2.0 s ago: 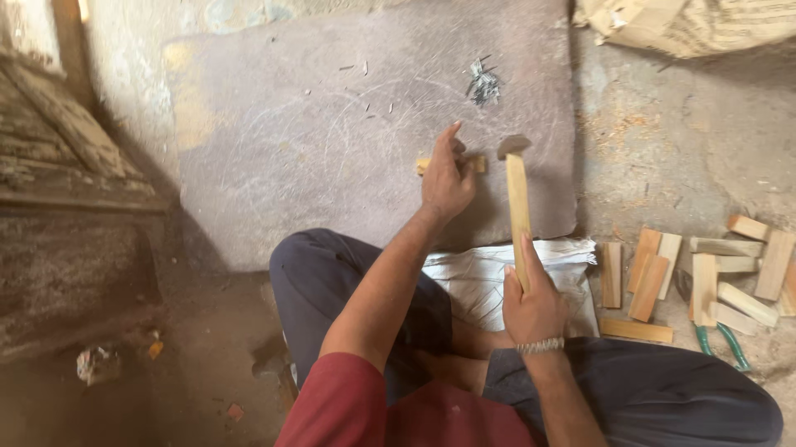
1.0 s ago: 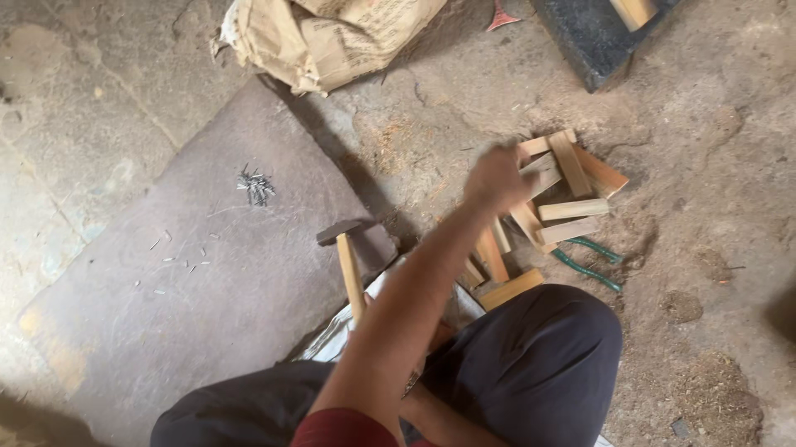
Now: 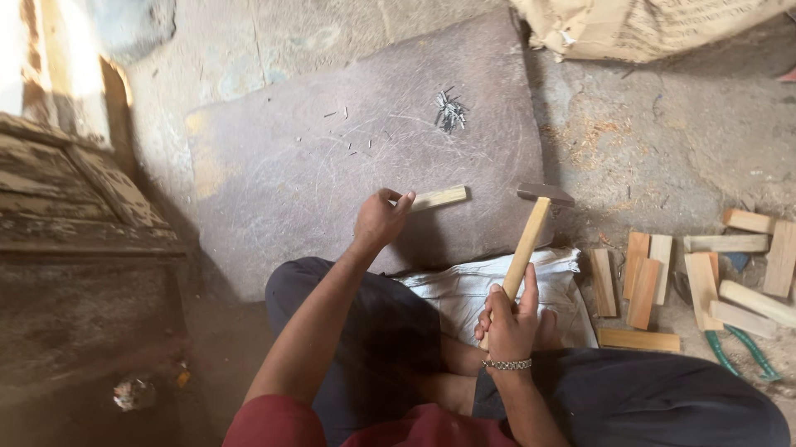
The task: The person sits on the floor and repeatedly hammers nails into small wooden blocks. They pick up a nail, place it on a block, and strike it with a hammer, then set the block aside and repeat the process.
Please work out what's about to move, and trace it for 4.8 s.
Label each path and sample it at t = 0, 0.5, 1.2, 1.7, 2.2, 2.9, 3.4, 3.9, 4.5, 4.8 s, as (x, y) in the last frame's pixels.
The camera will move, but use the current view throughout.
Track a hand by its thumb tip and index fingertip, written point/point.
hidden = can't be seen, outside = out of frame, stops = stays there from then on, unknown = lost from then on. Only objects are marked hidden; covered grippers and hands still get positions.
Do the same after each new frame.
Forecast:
wooden-handled hammer: (520, 261) (521, 256) (476, 250) (491, 258) (492, 254) (480, 239) (473, 238) (473, 250) (505, 262) (515, 254)
pale wooden block: (434, 199) (439, 206) (430, 206) (426, 211) (426, 208) (426, 209) (425, 210) (426, 206) (424, 215) (435, 209)
left hand: (410, 196)/(398, 203) (447, 133)/(441, 130) (426, 211)/(432, 204) (442, 202)/(450, 192) (442, 197)/(450, 190) (447, 200)/(439, 170) (448, 203)/(429, 164) (440, 210)/(428, 164) (406, 195)/(396, 188) (432, 215)/(430, 201)
right hand: (494, 291)/(526, 265) (491, 294)/(529, 270) (467, 296)/(489, 260) (475, 301)/(501, 264) (475, 298)/(502, 262) (468, 294)/(488, 257) (463, 293)/(479, 260) (476, 304)/(491, 270) (488, 305)/(515, 270) (492, 298)/(522, 265)

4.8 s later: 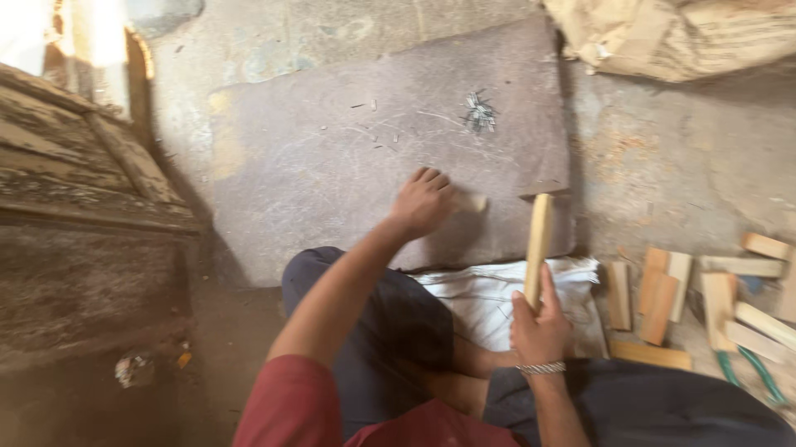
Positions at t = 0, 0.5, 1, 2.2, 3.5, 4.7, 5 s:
wooden-handled hammer: (536, 252) (537, 247) (529, 244) (522, 250) (547, 234) (520, 233) (515, 232)
orange-brown wooden block: (659, 309) (659, 309) (659, 309) (659, 309) (659, 309) (659, 309) (670, 286)
left hand: (452, 207)/(451, 192) (450, 113)/(456, 112) (452, 116)/(452, 108) (479, 182)/(486, 175) (479, 189)/(467, 146) outside (720, 274)/(684, 237)
right hand: (510, 294)/(541, 263) (512, 290)/(543, 261) (509, 290)/(539, 260) (505, 291)/(532, 258) (513, 284)/(531, 259) (501, 292)/(514, 275) (495, 292)/(503, 277)

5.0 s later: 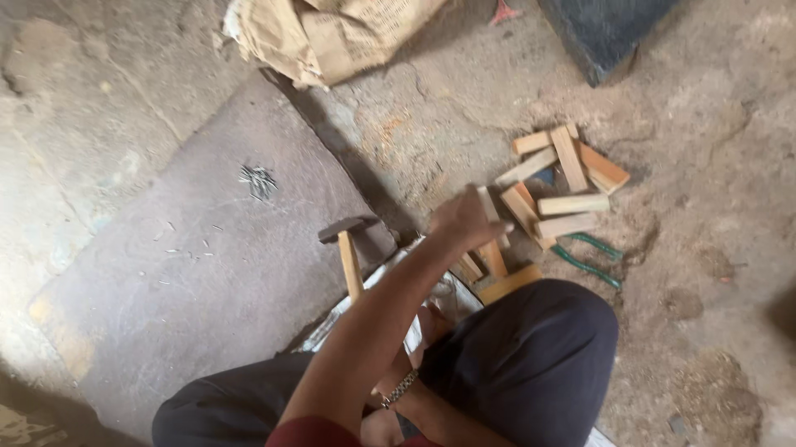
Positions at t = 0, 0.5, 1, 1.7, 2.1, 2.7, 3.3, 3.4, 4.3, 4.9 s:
wooden-handled hammer: (352, 276) (351, 291) (373, 300) (371, 297) (362, 290) (352, 314) (351, 312) (351, 313) (311, 294) (317, 294)
orange-brown wooden block: (490, 250) (446, 226) (275, 267) (256, 269) (256, 269) (252, 290) (261, 278) stops
left hand: (510, 223)/(477, 205) (441, 219)/(448, 213) (285, 271)/(282, 251) (272, 211)/(279, 221) (262, 229)/(260, 231) (280, 274)/(283, 267) (282, 259)/(286, 250) (283, 258)/(287, 251) (293, 260)/(252, 234) (280, 268)/(250, 238)
right hand: (357, 341)/(367, 319) (355, 335)/(362, 320) (363, 328)/(369, 324) (360, 326)/(364, 308) (350, 333)/(362, 307) (354, 345)/(352, 324) (353, 336)/(350, 317) (354, 332)/(351, 310) (326, 331)/(323, 289) (329, 335)/(324, 296)

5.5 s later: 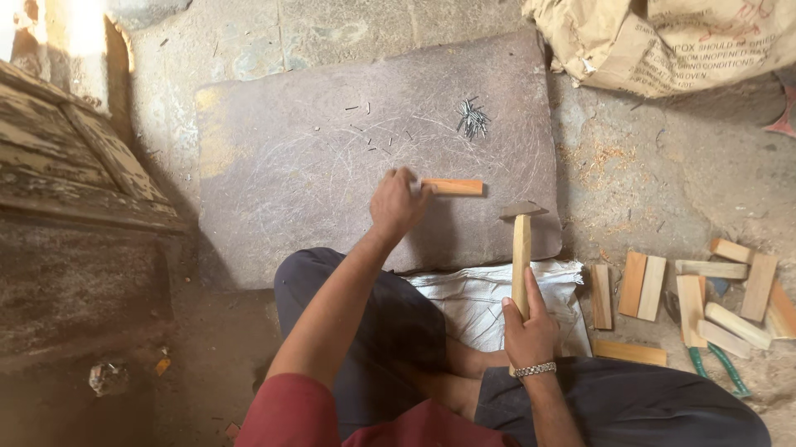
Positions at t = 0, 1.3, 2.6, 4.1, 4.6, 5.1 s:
wooden-handled hammer: (521, 271) (508, 249) (516, 279) (494, 293) (494, 286) (511, 274)
orange-brown wooden block: (451, 186) (455, 189) (437, 186) (435, 186) outside outside
orange wooden block: (632, 283) (632, 283) (632, 283) (632, 283) (632, 283) (653, 280)
left hand: (434, 189)/(416, 179) (455, 161)/(454, 159) (465, 182)/(467, 178) (433, 198)/(432, 175) (754, 145)/(726, 144) (676, 294)/(641, 256)
right hand: (504, 301)/(531, 267) (493, 286)/(515, 252) (500, 304)/(525, 271) (489, 310)/(502, 284) (491, 303)/(504, 276) (494, 303)/(509, 275)

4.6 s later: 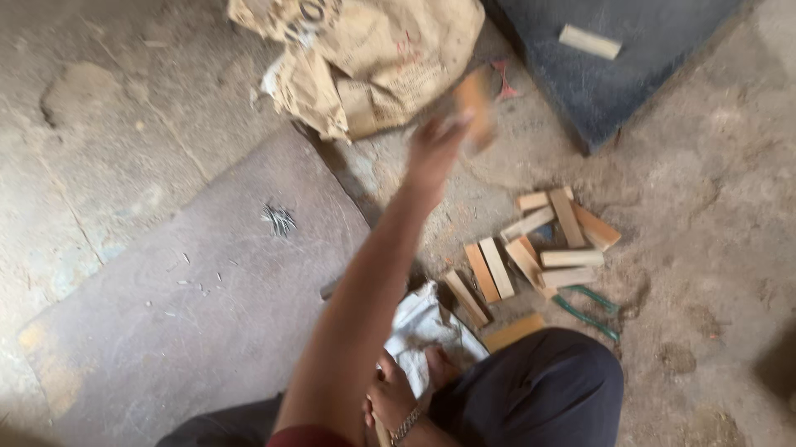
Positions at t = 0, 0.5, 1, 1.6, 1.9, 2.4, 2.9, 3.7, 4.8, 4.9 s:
wooden-handled hammer: (354, 354) (360, 336) (357, 339) (373, 349) (371, 342) (369, 339) (370, 338) (358, 320) (369, 344) (366, 342)
orange-brown wooden block: (474, 109) (570, 88) (693, 61) hidden hidden hidden hidden hidden hidden hidden
orange wooden block: (481, 272) (483, 264) (496, 256) (315, 290) (297, 291) (299, 296) (299, 296) (299, 296) (285, 306) (283, 305)
left hand: (460, 135)/(449, 141) (499, 267)/(463, 250) (491, 259)/(485, 251) (316, 298)/(328, 294) (302, 301)/(292, 280) (277, 230)/(274, 231) (281, 234)/(277, 236) (287, 279)/(285, 268) (299, 289)/(297, 280) (300, 287)/(298, 280)
right hand: (354, 374)/(364, 337) (352, 375)/(364, 335) (352, 367)/(363, 328) (368, 372)/(379, 332) (364, 364)/(379, 325) (363, 363)/(379, 323) (363, 365)/(380, 324) (362, 360)/(364, 318) (363, 375)/(374, 328) (361, 376)/(371, 327)

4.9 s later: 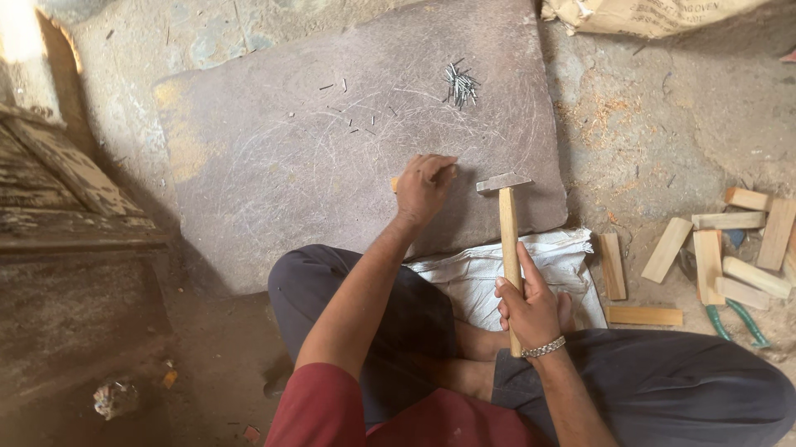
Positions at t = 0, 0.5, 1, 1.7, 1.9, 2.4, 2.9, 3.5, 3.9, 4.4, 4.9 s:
wooden-handled hammer: (511, 256) (489, 216) (498, 215) (509, 259) (512, 256) (524, 251) (522, 248) (490, 228) (513, 251) (512, 252) (500, 218)
orange wooden block: (423, 179) (424, 180) (427, 180) (419, 193) (423, 196) (437, 182) (437, 182) (434, 177) (428, 183) stops
left hand: (452, 170)/(452, 162) (451, 176)/(436, 134) (441, 179)/(428, 131) (406, 168)/(391, 162) (427, 203)/(425, 175) (446, 107)/(442, 109) (446, 104)/(439, 114) (440, 179)/(442, 171) (448, 173)/(455, 162) (449, 169)/(455, 162) (453, 176)/(432, 134)
right hand: (496, 284)/(519, 244) (483, 258)/(498, 218) (484, 252)/(500, 218) (495, 291)/(514, 252) (498, 288)/(521, 249) (508, 278)/(533, 244) (506, 276)/(533, 243) (484, 267)/(499, 228) (500, 286)/(522, 246) (498, 282)/(521, 242) (490, 260)/(505, 222)

